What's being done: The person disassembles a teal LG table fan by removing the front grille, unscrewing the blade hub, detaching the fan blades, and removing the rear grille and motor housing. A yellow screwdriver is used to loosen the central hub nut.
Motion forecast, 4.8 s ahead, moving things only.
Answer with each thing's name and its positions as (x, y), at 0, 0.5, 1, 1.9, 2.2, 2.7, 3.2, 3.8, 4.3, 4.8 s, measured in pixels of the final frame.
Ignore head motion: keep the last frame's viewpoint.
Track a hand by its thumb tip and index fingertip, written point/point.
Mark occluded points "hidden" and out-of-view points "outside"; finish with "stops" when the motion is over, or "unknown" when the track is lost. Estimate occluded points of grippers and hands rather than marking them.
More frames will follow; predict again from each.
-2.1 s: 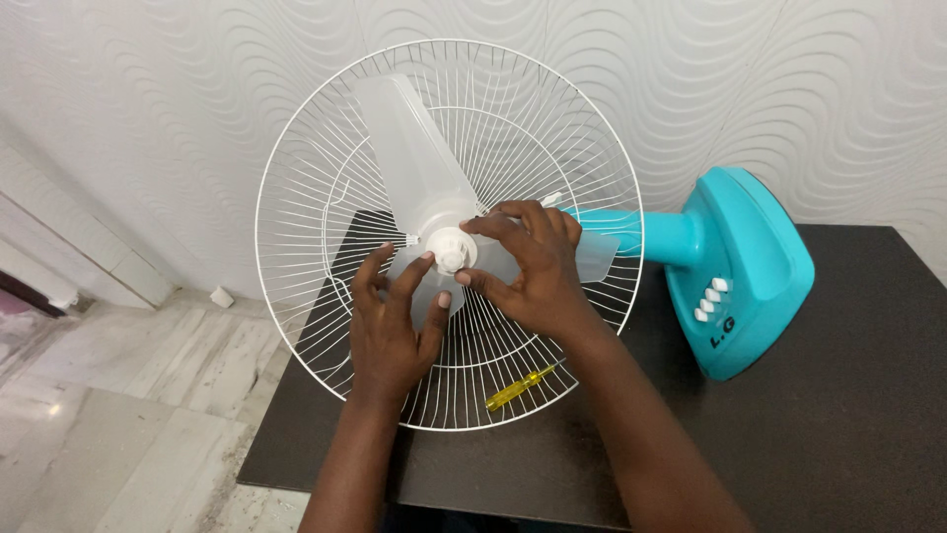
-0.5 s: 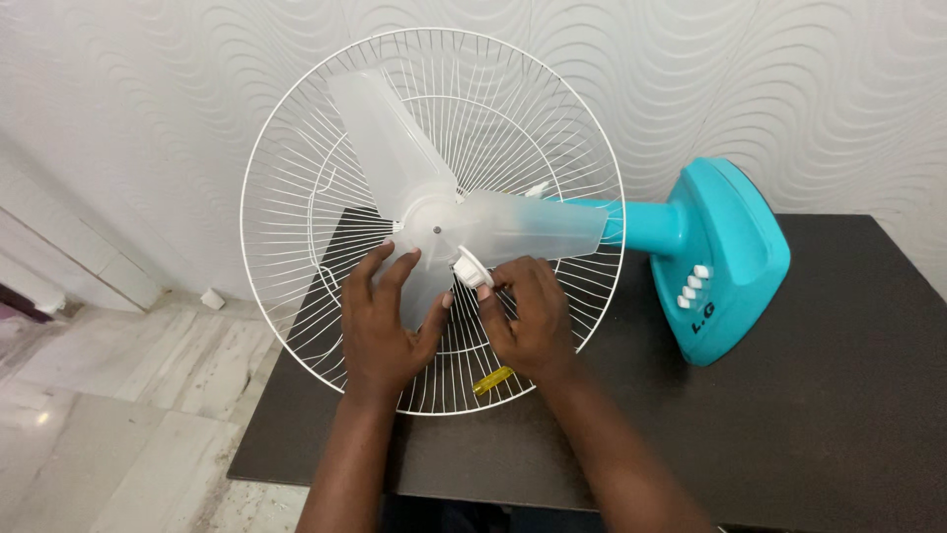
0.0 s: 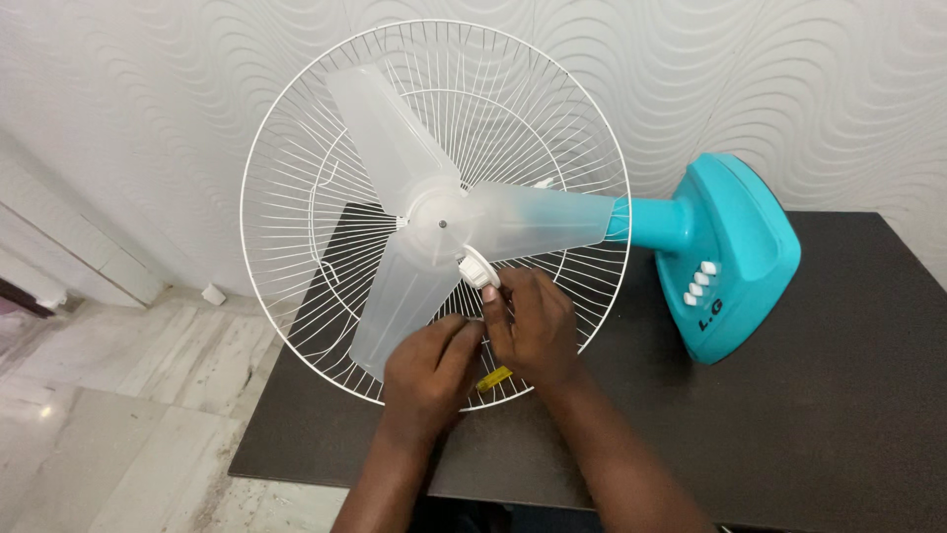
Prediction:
white round blade cap: (478, 268) (509, 307) (536, 321) (654, 387) (698, 393) (800, 400) (865, 405) outside outside outside
left hand: (480, 341)/(476, 325) (513, 363)/(504, 342) (514, 331)/(507, 313) (642, 390)/(641, 366) (689, 387)/(690, 364) (785, 412)/(790, 371) (844, 420)/(850, 377) (876, 425)/(882, 381) (869, 423)/(860, 390) (812, 437)/(804, 419)
right hand: (488, 287)/(497, 283) (524, 326)/(530, 315) (556, 344)/(556, 327) (662, 396)/(677, 387) (702, 408)/(720, 396) (806, 418)/(834, 402) (872, 422)/(899, 403) outside outside (865, 420)/(885, 427)

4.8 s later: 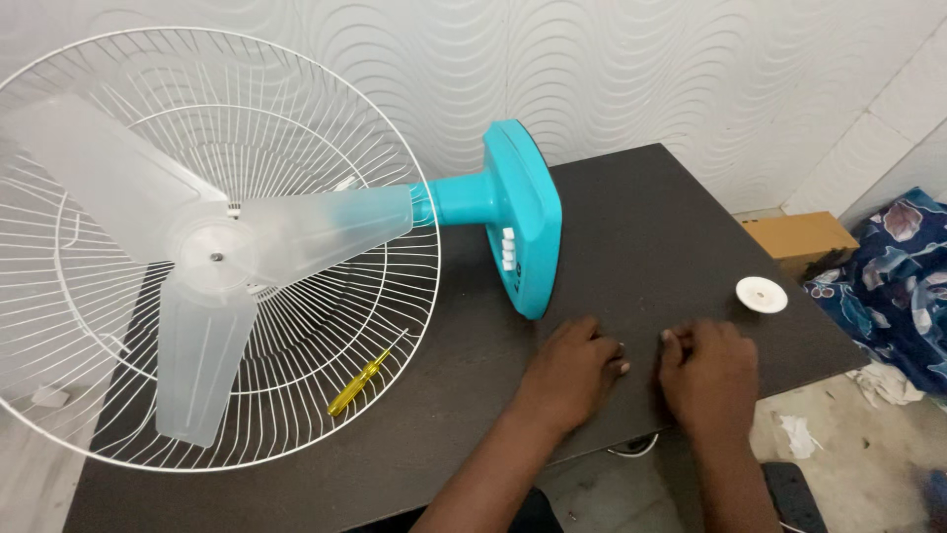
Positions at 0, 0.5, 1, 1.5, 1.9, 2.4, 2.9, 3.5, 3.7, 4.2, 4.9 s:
translucent three-blade fan propeller: (216, 256) (216, 256) (216, 256) (216, 256) (216, 256) (216, 256) (216, 256) (197, 270) (192, 271) (196, 273) (238, 277)
yellow screwdriver: (364, 376) (364, 376) (364, 376) (364, 376) (364, 376) (364, 376) (364, 376) (364, 376) (364, 376) (364, 376) (341, 406)
left hand: (624, 368)/(618, 354) (506, 378)/(502, 369) (455, 403)/(450, 395) (358, 367)/(348, 373) (308, 371)/(272, 337) (311, 375)/(283, 342) (314, 378)/(268, 326) (295, 385)/(243, 341) (295, 381)/(249, 341) (298, 380)/(242, 336) (343, 406)/(327, 372)
right hand: (666, 336)/(681, 337) (515, 359)/(525, 355) (458, 374)/(466, 370) (371, 368)/(378, 359) (325, 380)/(333, 360) (325, 372)/(333, 358) (281, 341)/(276, 328) (238, 292)/(229, 272) (232, 291)/(215, 267) (200, 295)/(204, 264) (246, 296)/(247, 263)

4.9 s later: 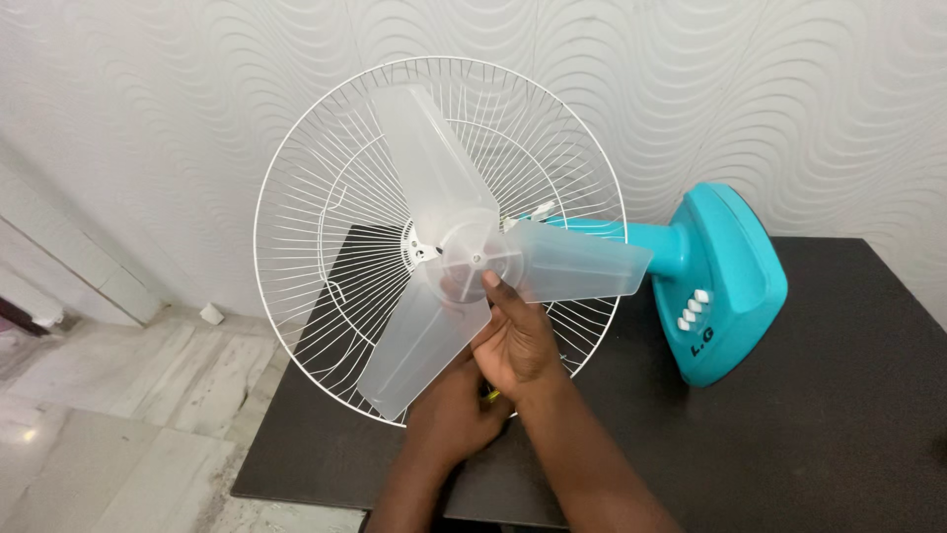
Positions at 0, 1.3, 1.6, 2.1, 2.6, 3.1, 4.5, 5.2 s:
translucent three-blade fan propeller: (476, 259) (593, 331) (602, 350) (622, 394) (687, 431) (797, 426) (933, 427) (946, 406)
yellow screwdriver: (491, 395) (511, 327) (511, 331) (553, 361) (590, 353) (650, 389) (792, 452) (796, 464)
left hand: (511, 397)/(499, 362) (511, 355)/(496, 332) (518, 335)/(516, 340) (560, 368)/(557, 385) (596, 356)/(589, 374) (672, 397)/(674, 415) (805, 471)/(799, 467) (815, 479)/(787, 451)
right hand: (488, 278)/(482, 249) (610, 366)/(597, 337) (623, 385)/(607, 359) (656, 425)/(644, 407) (733, 450)/(693, 440) (916, 485)/(852, 451) outside outside

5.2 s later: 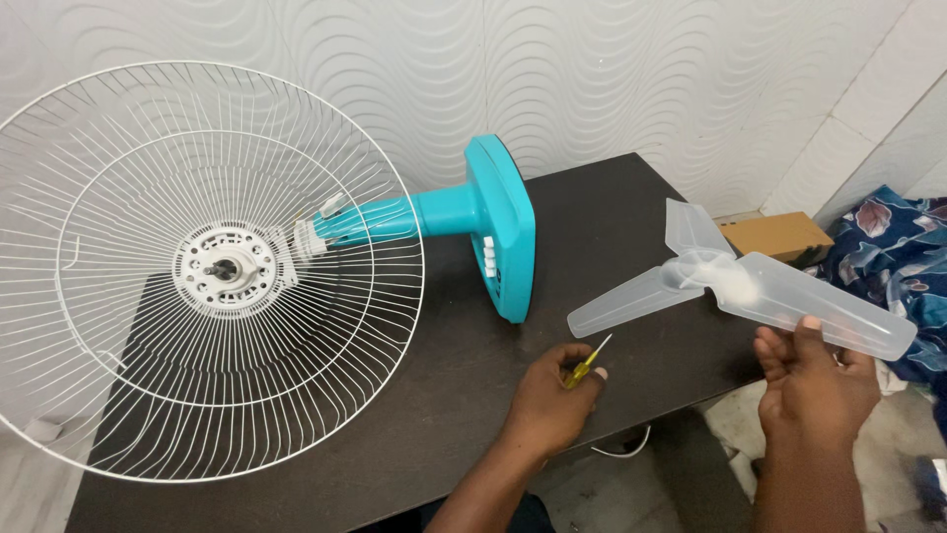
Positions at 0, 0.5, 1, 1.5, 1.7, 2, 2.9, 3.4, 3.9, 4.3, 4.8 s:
yellow screwdriver: (584, 366) (583, 365) (580, 363) (574, 362) (551, 368) (508, 372) (340, 345) (250, 311) (251, 314) stops
left hand: (604, 372)/(590, 354) (601, 367)/(595, 370) (595, 364)/(591, 374) (586, 367)/(584, 372) (561, 372)/(556, 375) (520, 381)/(513, 378) (291, 354)/(284, 349) (225, 303)/(166, 272) (234, 286)/(174, 255) (233, 291)/(177, 260) (225, 298)/(175, 256)
right hand: (809, 322)/(826, 317) (787, 335)/(784, 339) (776, 338)/(760, 360) (611, 331)/(612, 348) (556, 347)/(564, 359) (514, 353)/(521, 365) (354, 345)/(360, 339) (261, 309)/(270, 292) (268, 315)/(273, 294) (270, 317)/(274, 298) (275, 326)/(266, 292)

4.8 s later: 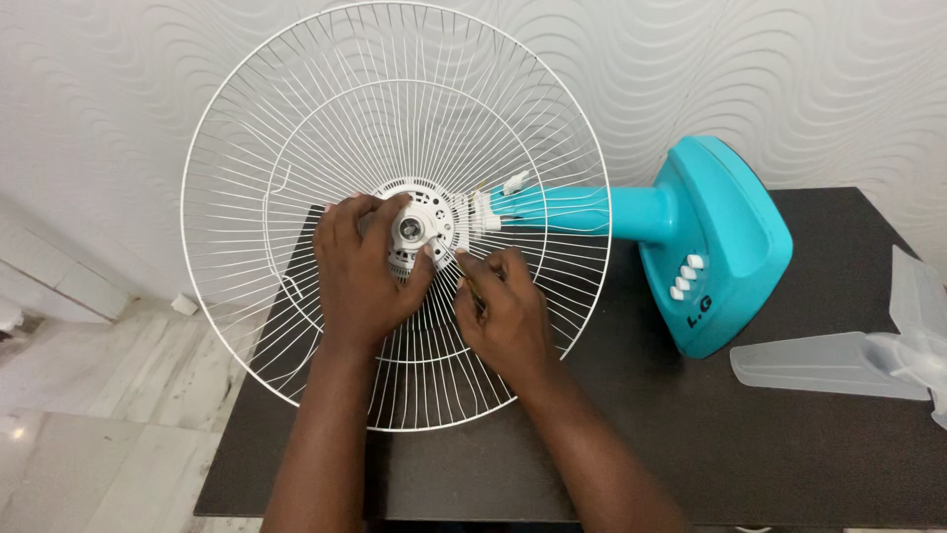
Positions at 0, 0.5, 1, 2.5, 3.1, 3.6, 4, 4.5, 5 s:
yellow screwdriver: (466, 278) (462, 272) (484, 352) stops
left hand: (428, 248)/(398, 197) (431, 244)/(398, 198) (430, 243)/(398, 195) (390, 234)/(406, 193) (396, 242)/(412, 197) (434, 263)/(404, 202) (439, 261)/(388, 212) (414, 254)/(384, 227) (401, 249)/(383, 229)
right hand: (462, 287)/(463, 252) (459, 280)/(460, 253) (476, 276)/(481, 260) (440, 240)/(439, 206) (443, 236)/(449, 189) (441, 210)/(450, 176) (444, 217)/(446, 185) (441, 247)/(446, 196) (435, 254)/(437, 201)

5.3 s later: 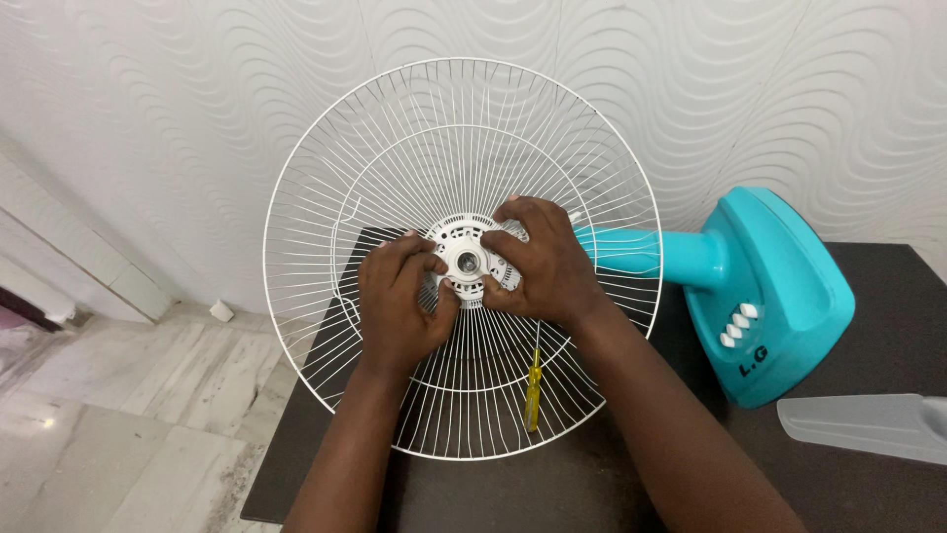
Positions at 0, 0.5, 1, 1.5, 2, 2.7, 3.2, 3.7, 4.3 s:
left hand: (449, 283)/(439, 268) (452, 285)/(437, 247) (451, 285)/(441, 240) (451, 285)/(441, 241) (450, 286)/(440, 241) (456, 288)/(442, 244) (475, 288)/(435, 258) (471, 290)/(444, 276) (457, 297)/(433, 250)
right hand: (488, 281)/(488, 240) (488, 263)/(490, 236) (503, 243)/(536, 207) (522, 231)/(555, 195) (526, 231)/(557, 191) (490, 267)/(501, 241) (491, 273)/(505, 244) (492, 266)/(505, 243) (485, 277)/(505, 242)

